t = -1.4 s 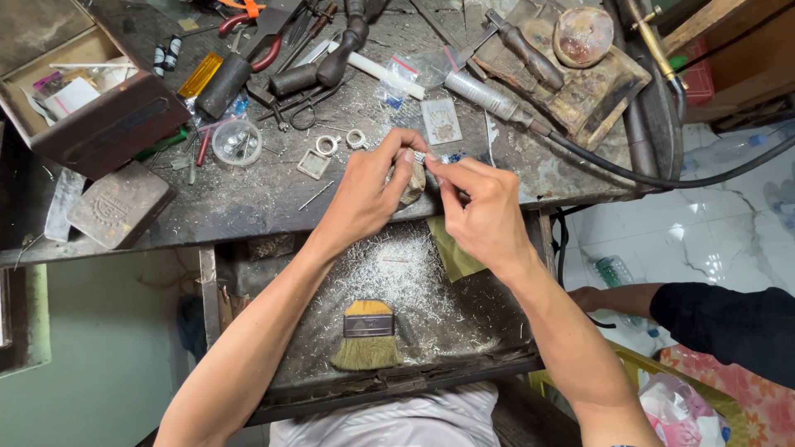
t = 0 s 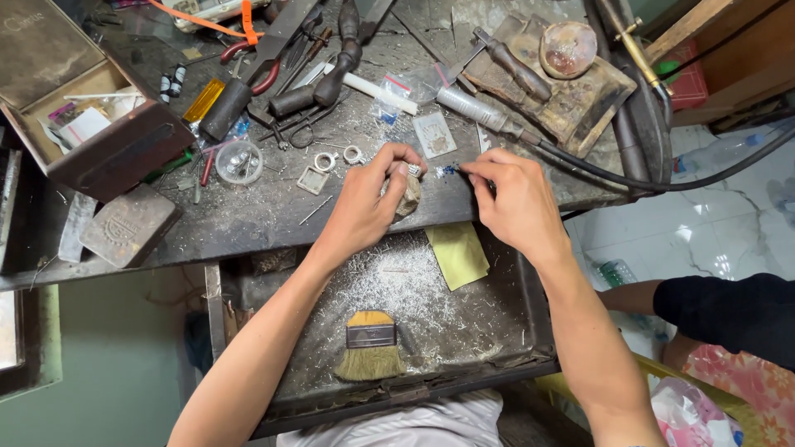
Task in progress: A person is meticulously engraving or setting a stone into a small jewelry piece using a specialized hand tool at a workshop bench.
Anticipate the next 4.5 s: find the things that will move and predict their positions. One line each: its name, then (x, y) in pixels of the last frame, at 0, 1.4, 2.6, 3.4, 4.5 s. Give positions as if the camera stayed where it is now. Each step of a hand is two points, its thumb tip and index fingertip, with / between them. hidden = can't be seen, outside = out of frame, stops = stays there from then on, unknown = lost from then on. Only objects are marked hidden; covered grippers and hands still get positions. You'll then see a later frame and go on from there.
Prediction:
small dark-handled setting tool: (478, 180) (464, 202) (484, 181) (482, 189) (481, 188)
right hand: (476, 176)/(461, 169) (444, 185)/(425, 178) (475, 172)/(462, 165) (476, 184)/(465, 180) (474, 182)/(463, 181)

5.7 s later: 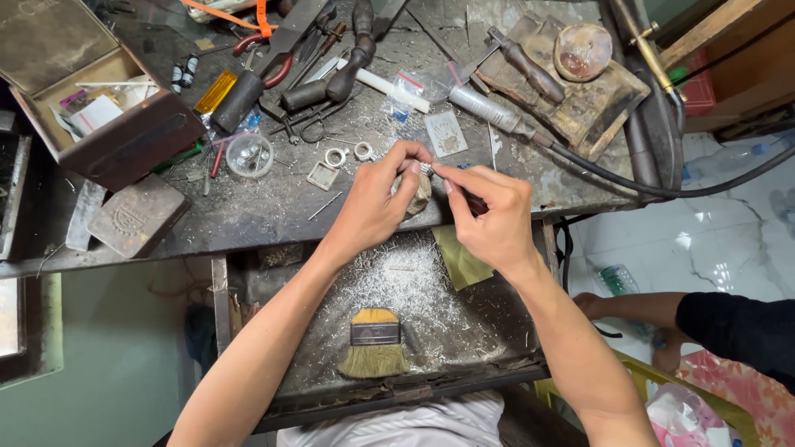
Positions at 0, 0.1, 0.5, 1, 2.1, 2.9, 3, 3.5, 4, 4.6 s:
right hand: (451, 178)/(432, 174) (450, 178)/(431, 176) (451, 180)/(433, 175) (452, 181)/(433, 178) (454, 184)/(430, 179) (454, 186)/(433, 177) (454, 188)/(433, 178) (451, 187)/(430, 182) (452, 184)/(425, 188) (451, 183)/(428, 179)

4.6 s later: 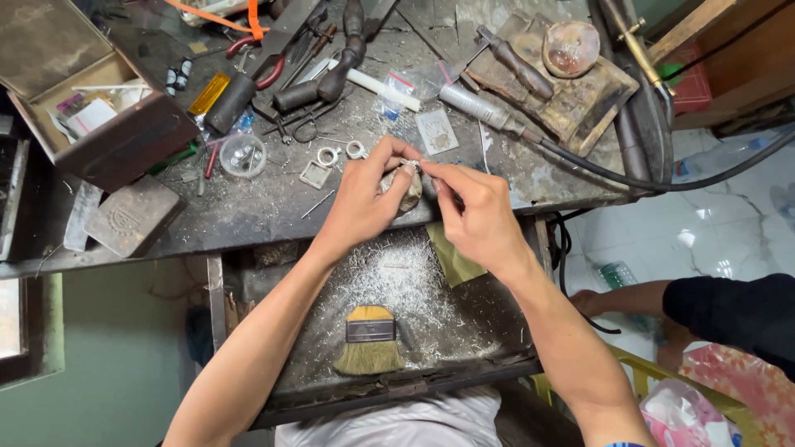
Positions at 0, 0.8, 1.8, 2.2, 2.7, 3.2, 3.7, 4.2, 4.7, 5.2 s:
small dark-handled setting tool: (452, 194) (452, 199) (453, 198) (451, 197) (461, 189) (466, 183) (463, 176) (461, 183) (433, 179) (429, 176)
left hand: (405, 172)/(418, 160) (407, 170)/(421, 160) (408, 169)/(421, 162) (409, 169)/(420, 161) (412, 172)/(421, 161) (412, 173)/(423, 161) (413, 173)/(425, 160) (410, 163)/(409, 158) (399, 146)/(396, 167) (395, 144)/(393, 173)
right hand: (440, 179)/(417, 175) (442, 184)/(420, 177) (438, 186)/(414, 180) (436, 185)/(416, 179) (447, 177)/(424, 168) (448, 168)/(425, 171) (448, 160)/(429, 173) (446, 173)/(429, 163) (429, 183)/(413, 164) (425, 181)/(411, 164)

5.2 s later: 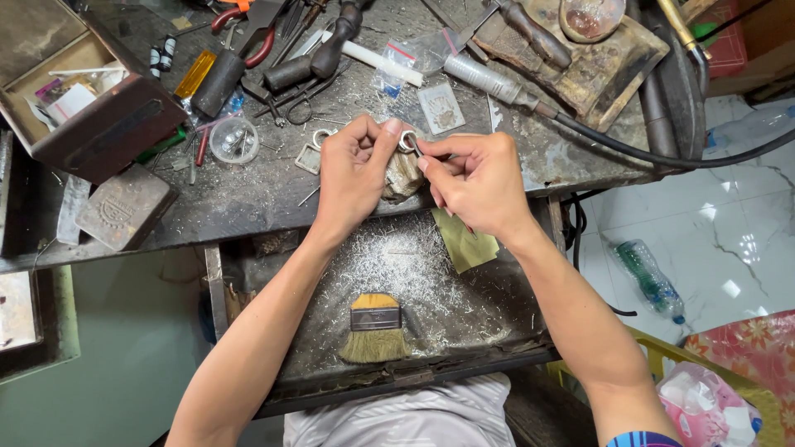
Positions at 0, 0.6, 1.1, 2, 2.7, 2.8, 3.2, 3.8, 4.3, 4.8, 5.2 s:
small dark-handled setting tool: (432, 158) (435, 156) (439, 151) (442, 145) (490, 130) (488, 134) (480, 146) (467, 167) stops
left hand: (394, 123)/(393, 154) (394, 128)/(392, 151) (396, 126)/(392, 150) (399, 129)/(393, 154) (402, 131)/(405, 126) (407, 138)/(411, 131) (406, 139)/(415, 136) (406, 138)/(417, 131) (421, 154)/(422, 136) stops
right hand: (428, 162)/(412, 145) (432, 165)/(414, 151) (433, 161)/(414, 150) (433, 155)/(422, 145) (479, 127)/(462, 121) (466, 128)/(448, 124) (471, 135)/(445, 130) (447, 157)/(424, 150) (442, 152)/(422, 154) (441, 150)/(426, 159) (439, 148)/(426, 160)

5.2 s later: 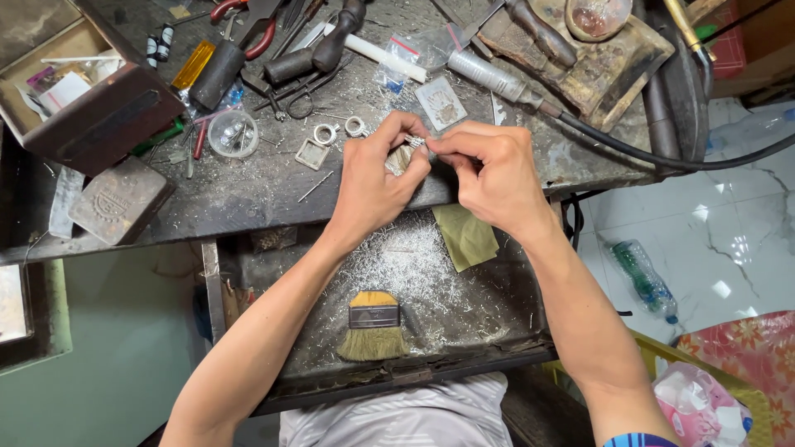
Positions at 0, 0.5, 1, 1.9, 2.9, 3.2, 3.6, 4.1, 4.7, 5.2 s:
small dark-handled setting tool: (470, 161) (471, 160) hidden hidden (488, 152) (488, 152) (500, 159) (466, 179) stops
right hand: (442, 146)/(429, 158) (441, 148)/(431, 155) (453, 145)/(433, 164) (474, 119)/(453, 116) (484, 145)/(469, 143) (484, 145)/(470, 145) (481, 147)/(467, 143) (447, 158)/(428, 156) (454, 156)/(427, 157) (454, 158)/(426, 157)

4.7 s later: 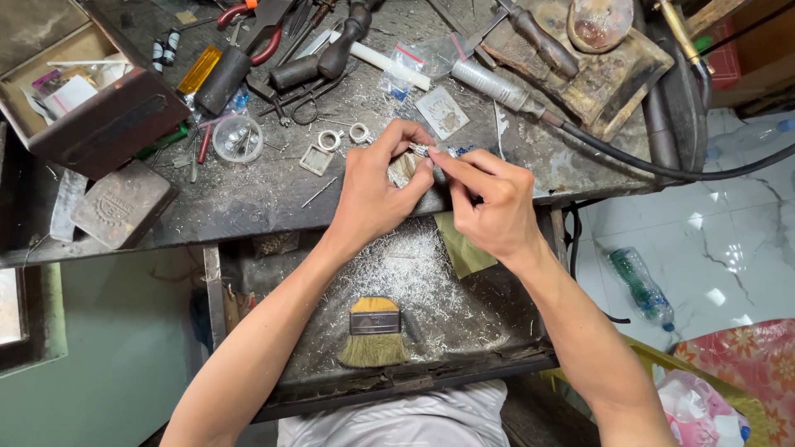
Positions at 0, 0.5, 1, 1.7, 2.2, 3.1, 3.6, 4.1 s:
small dark-handled setting tool: (467, 190) (468, 191) (467, 189) (480, 168) (489, 154) (469, 187) hidden hidden
right hand: (458, 164)/(431, 165) (458, 167)/(431, 165) (457, 165)/(434, 169) (456, 167)/(438, 182) (479, 139)/(455, 132) (458, 165)/(433, 171) (458, 166)/(440, 179) (475, 138)/(448, 132)

